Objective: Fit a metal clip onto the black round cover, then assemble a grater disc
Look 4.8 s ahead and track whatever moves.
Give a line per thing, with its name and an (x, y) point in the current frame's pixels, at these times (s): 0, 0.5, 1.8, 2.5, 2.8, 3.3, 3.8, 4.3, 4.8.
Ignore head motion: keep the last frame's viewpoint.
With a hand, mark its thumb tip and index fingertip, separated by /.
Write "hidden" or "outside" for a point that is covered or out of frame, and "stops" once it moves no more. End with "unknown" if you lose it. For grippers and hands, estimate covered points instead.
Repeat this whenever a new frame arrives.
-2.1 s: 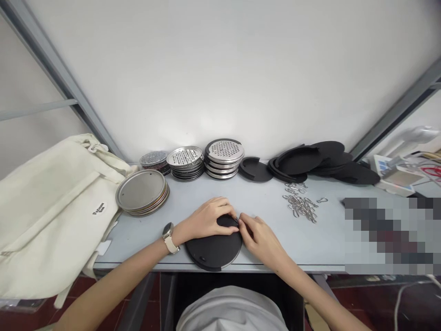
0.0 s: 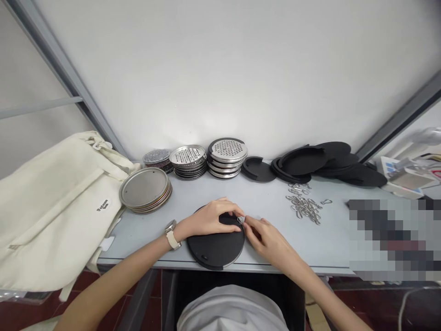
left hand: (241, 231)/(246, 220) (242, 237)/(247, 223) (240, 230)/(239, 219) (240, 227)/(238, 218) (240, 229)/(241, 208) (241, 229)/(241, 215) stops
right hand: (245, 225)/(246, 236) (247, 228)/(248, 240) (242, 220)/(244, 229) (242, 221)/(245, 228) (242, 220)/(245, 226) (244, 220)/(246, 229) (245, 222)/(248, 231) (246, 223)/(250, 233) (243, 220)/(244, 230)

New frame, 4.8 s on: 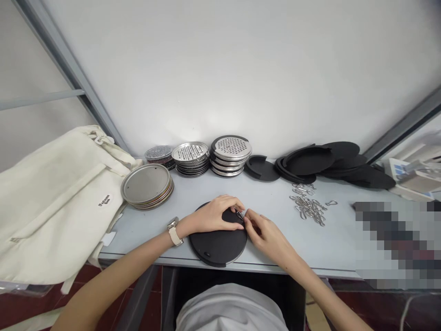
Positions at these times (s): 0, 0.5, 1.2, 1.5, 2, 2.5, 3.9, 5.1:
left hand: (243, 228)/(245, 214) (244, 228)/(243, 215) (243, 227)/(236, 218) (242, 226)/(236, 218) (243, 227)/(241, 213) (243, 226)/(240, 219) (242, 227)/(243, 220) (244, 230)/(246, 215)
right hand: (246, 219)/(247, 229) (246, 219)/(247, 227) (247, 218)/(259, 231) (246, 220)/(253, 226) (246, 218)/(244, 216) (246, 219)/(245, 217) (247, 220)/(245, 222) (247, 221)/(247, 215)

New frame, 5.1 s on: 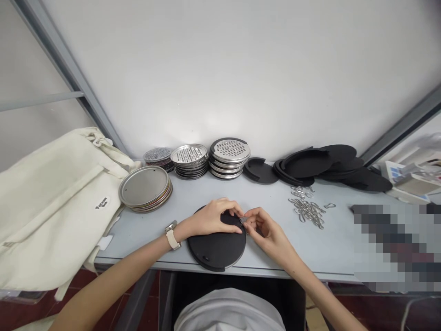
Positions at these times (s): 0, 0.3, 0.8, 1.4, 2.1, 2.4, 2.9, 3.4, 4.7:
left hand: (243, 233)/(244, 218) (243, 233)/(245, 219) (240, 220)/(243, 222) (236, 215)/(239, 218) (238, 217)/(240, 216) (238, 218)/(240, 216) (242, 230)/(237, 223) (243, 230)/(242, 222) (243, 234)/(243, 220)
right hand: (246, 224)/(246, 218) (246, 223)/(246, 219) (246, 221)/(246, 221) (246, 223)/(244, 225) (247, 224)/(242, 223) (248, 224)/(243, 224) (249, 227)/(247, 231) (251, 232)/(248, 236) (255, 234)/(252, 239)

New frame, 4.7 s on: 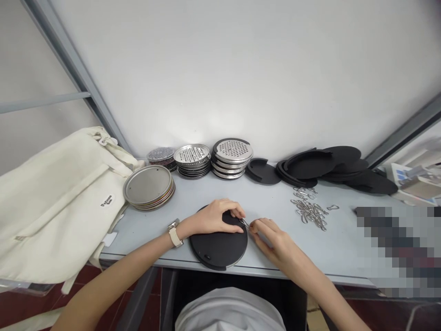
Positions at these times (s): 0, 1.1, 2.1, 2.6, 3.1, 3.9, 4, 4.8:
left hand: (245, 233)/(245, 220) (238, 214)/(242, 216) (245, 234)/(245, 222) stops
right hand: (256, 234)/(254, 239) (252, 226)/(247, 229) (254, 231)/(248, 237) (255, 235)/(254, 243) (257, 238)/(256, 246) (253, 234)/(251, 237) (252, 230)/(251, 234) (250, 225)/(251, 234)

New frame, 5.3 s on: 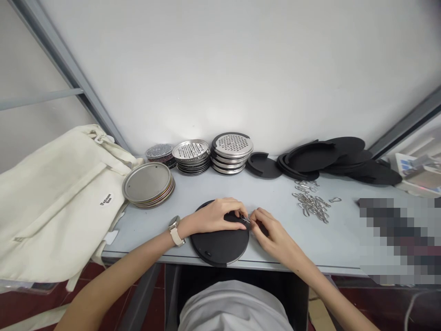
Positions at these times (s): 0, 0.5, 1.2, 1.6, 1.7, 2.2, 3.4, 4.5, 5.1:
right hand: (253, 221)/(254, 230) (251, 219)/(252, 232) (246, 218)/(245, 230) (248, 220)/(249, 232) (249, 220)/(252, 233) (249, 221)/(253, 234) (248, 221)/(251, 234) stops

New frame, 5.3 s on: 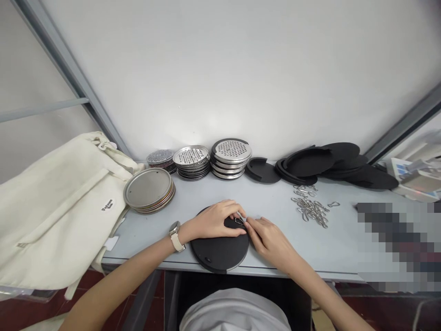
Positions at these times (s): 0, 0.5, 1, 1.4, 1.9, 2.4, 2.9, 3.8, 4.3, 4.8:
left hand: (245, 234)/(246, 220) (245, 234)/(247, 222) (245, 234)/(247, 222) (244, 233)/(247, 223) (243, 222)/(243, 223) (239, 213)/(237, 220) (239, 214)/(238, 218) (241, 217)/(242, 218) (238, 215)/(247, 207) (240, 218)/(248, 210)
right hand: (246, 225)/(249, 237) (247, 226)/(250, 238) (248, 229)/(252, 239) (248, 230)/(253, 241) (247, 225)/(250, 236) (248, 224)/(247, 230) stops

